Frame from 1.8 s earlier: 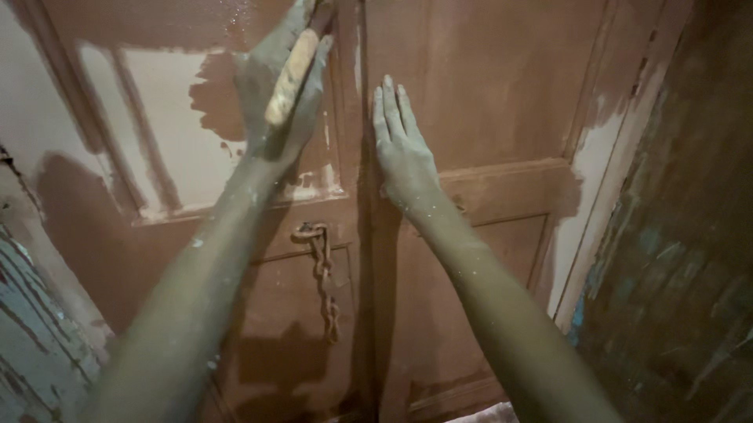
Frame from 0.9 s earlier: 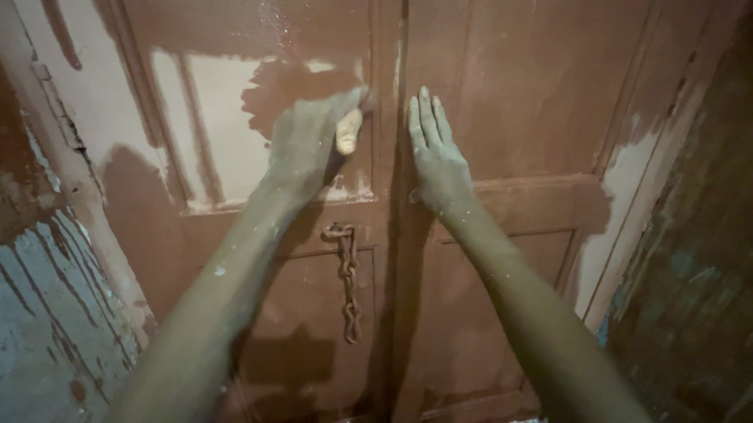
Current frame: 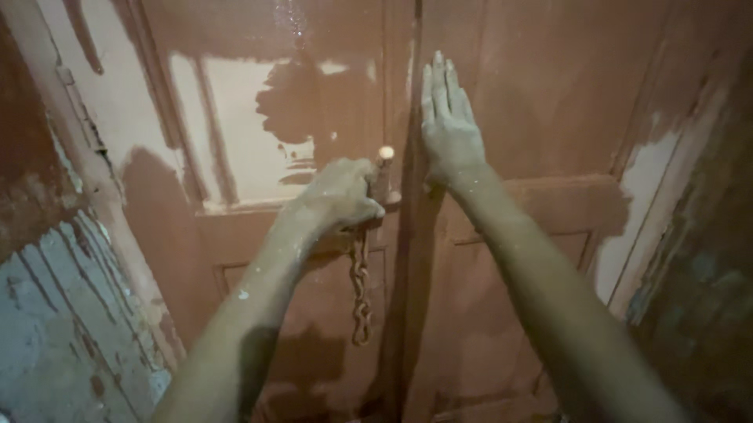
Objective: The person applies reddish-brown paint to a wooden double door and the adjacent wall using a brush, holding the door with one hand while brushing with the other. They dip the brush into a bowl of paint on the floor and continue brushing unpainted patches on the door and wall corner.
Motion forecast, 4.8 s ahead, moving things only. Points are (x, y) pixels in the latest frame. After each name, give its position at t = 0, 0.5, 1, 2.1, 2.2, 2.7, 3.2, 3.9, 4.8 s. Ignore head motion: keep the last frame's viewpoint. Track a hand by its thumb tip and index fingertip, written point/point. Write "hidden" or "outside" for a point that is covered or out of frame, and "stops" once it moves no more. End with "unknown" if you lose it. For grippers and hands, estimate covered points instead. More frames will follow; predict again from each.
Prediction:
wooden-handled paintbrush: (379, 179) (384, 93) (387, 183) (362, 125) (354, 88) (359, 185) (300, 185) (352, 211) (337, 218)
left hand: (378, 208)/(370, 195) (376, 103)/(398, 65) (383, 187)/(383, 188) (383, 138)/(379, 127) (387, 89)/(373, 82) (379, 193)/(368, 172) (310, 188)/(303, 194) (374, 201)/(353, 189) (354, 216)/(337, 204)
right hand: (426, 189)/(432, 71) (433, 139)/(428, 59) (428, 195)/(430, 74) (427, 186)/(429, 62) (428, 195)/(431, 70) (431, 187)/(434, 74) (426, 183)/(441, 88) (425, 198)/(444, 109) (417, 208)/(443, 97)

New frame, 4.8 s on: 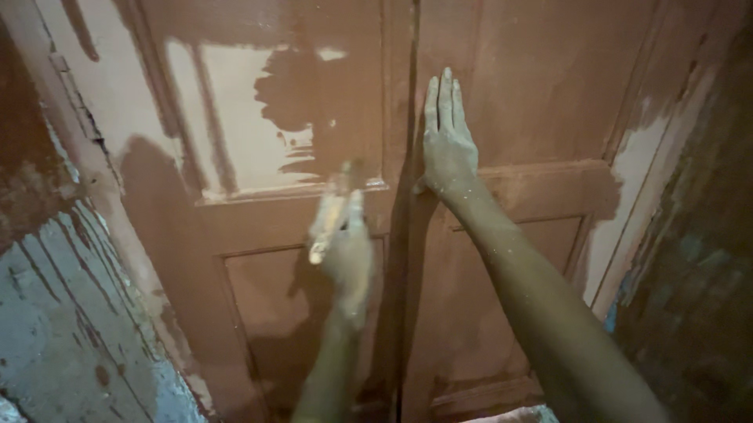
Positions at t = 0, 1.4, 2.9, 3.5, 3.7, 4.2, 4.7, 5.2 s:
wooden-handled paintbrush: (337, 206) (254, 227) (332, 155) (366, 169) (366, 196) (350, 193) (330, 192) (299, 198)
left hand: (354, 203)/(336, 191) (257, 215)/(234, 210) (350, 173)/(325, 152) (390, 247)/(355, 173) (395, 248)/(353, 217) (354, 202)/(332, 203) (336, 191)/(331, 187) (308, 210)/(290, 195)
right hand: (415, 195)/(440, 84) (419, 225)/(435, 135) (420, 222)/(435, 135) (419, 222)/(437, 133) (415, 216)/(437, 130) (418, 179)/(437, 118) (406, 223)/(440, 128) (424, 221)/(372, 149)

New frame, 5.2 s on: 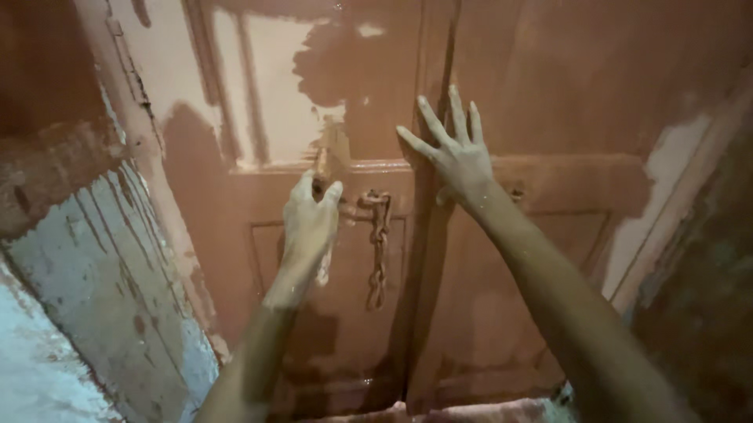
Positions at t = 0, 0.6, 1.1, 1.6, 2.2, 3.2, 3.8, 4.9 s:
wooden-handled paintbrush: (327, 174) (322, 163) (320, 161) (355, 165) (226, 162) (286, 173) (321, 160) (275, 163)
left hand: (335, 185)/(319, 171) (344, 185)/(320, 177) (315, 160)/(301, 161) (373, 166)/(359, 166) (242, 171)/(222, 165) (297, 186)/(283, 187) (323, 169)/(309, 161) (282, 160)/(254, 146)
right hand: (446, 206)/(401, 131) (439, 172)/(397, 130) (436, 166)/(398, 132) (430, 165)/(400, 128) (438, 166)/(400, 130) (379, 180)/(378, 91) (386, 185)/(375, 99) (387, 189)/(377, 102)

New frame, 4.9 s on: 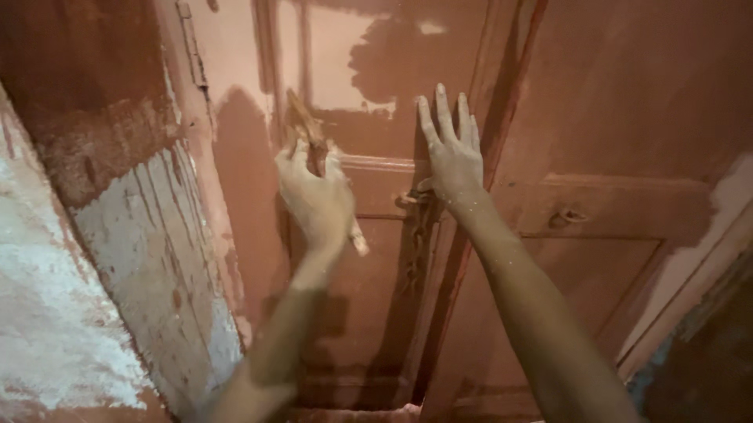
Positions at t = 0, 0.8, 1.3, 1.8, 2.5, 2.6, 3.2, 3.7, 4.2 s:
wooden-handled paintbrush: (320, 155) (292, 160) (354, 191) (342, 187) (348, 189) (367, 193) (299, 188) (392, 211) (259, 150)
left hand: (327, 153)/(301, 137) (292, 147)/(272, 139) (358, 175)/(344, 169) (330, 164)/(346, 167) (344, 176)/(346, 175) (362, 175)/(369, 182) (283, 167)/(290, 172) (385, 190)/(390, 195) (276, 159)/(253, 138)
right hand: (424, 190)/(425, 102) (422, 188)/(422, 98) (422, 188)/(423, 98) (423, 190)/(425, 99) (422, 188)/(423, 97) (425, 187)/(425, 102) (427, 183)/(422, 95) (450, 160)/(419, 89) (425, 177)/(421, 93)

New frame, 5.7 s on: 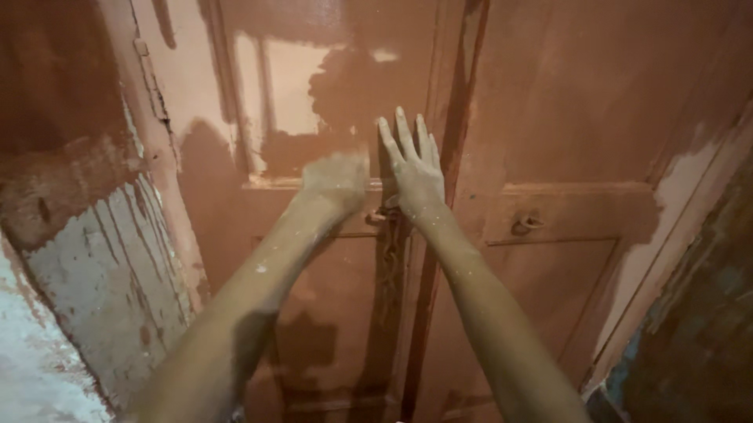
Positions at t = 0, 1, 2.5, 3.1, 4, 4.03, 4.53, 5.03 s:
wooden-handled paintbrush: hidden (325, 33) (368, 174) (366, 99) (348, 164) (348, 190) (349, 204) (344, 196)
left hand: (356, 187)/(355, 185) (326, 73)/(319, 40) (370, 151)/(365, 154) (383, 111)/(383, 69) (350, 178)/(362, 132) (348, 204)/(359, 168) (351, 200)/(357, 199) (348, 219)/(351, 210)
right hand: (390, 208)/(383, 121) (391, 206)/(382, 126) (432, 175)/(408, 65) (433, 174)/(407, 64) (431, 173)/(408, 62) (431, 172)/(408, 62) (434, 172)/(410, 62) (431, 191)/(414, 115)

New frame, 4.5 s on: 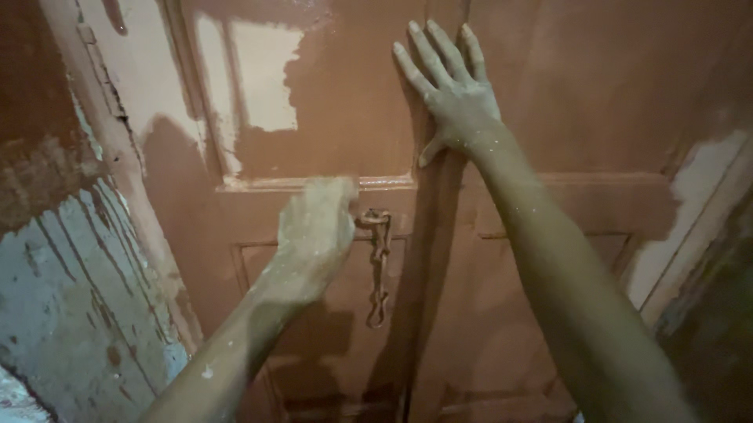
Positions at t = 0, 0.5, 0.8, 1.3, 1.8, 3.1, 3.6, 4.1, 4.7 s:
wooden-handled paintbrush: (335, 206) (332, 197) (367, 214) (408, 260) hidden (410, 257) (396, 247) (458, 416) outside
left hand: (338, 202)/(345, 201) (337, 221)/(340, 211) (376, 244)/(375, 214) (420, 294)/(419, 273) (434, 220)/(439, 215) (422, 297)/(420, 256) (401, 285)/(404, 255) outside/(447, 408) outside
right hand: (430, 168)/(400, 46) (428, 188)/(405, 105) (439, 259)/(431, 168) (441, 248)/(448, 169) (454, 238)/(454, 202) (438, 245)/(446, 181) (440, 258)/(447, 173) (453, 326)/(469, 307) outside

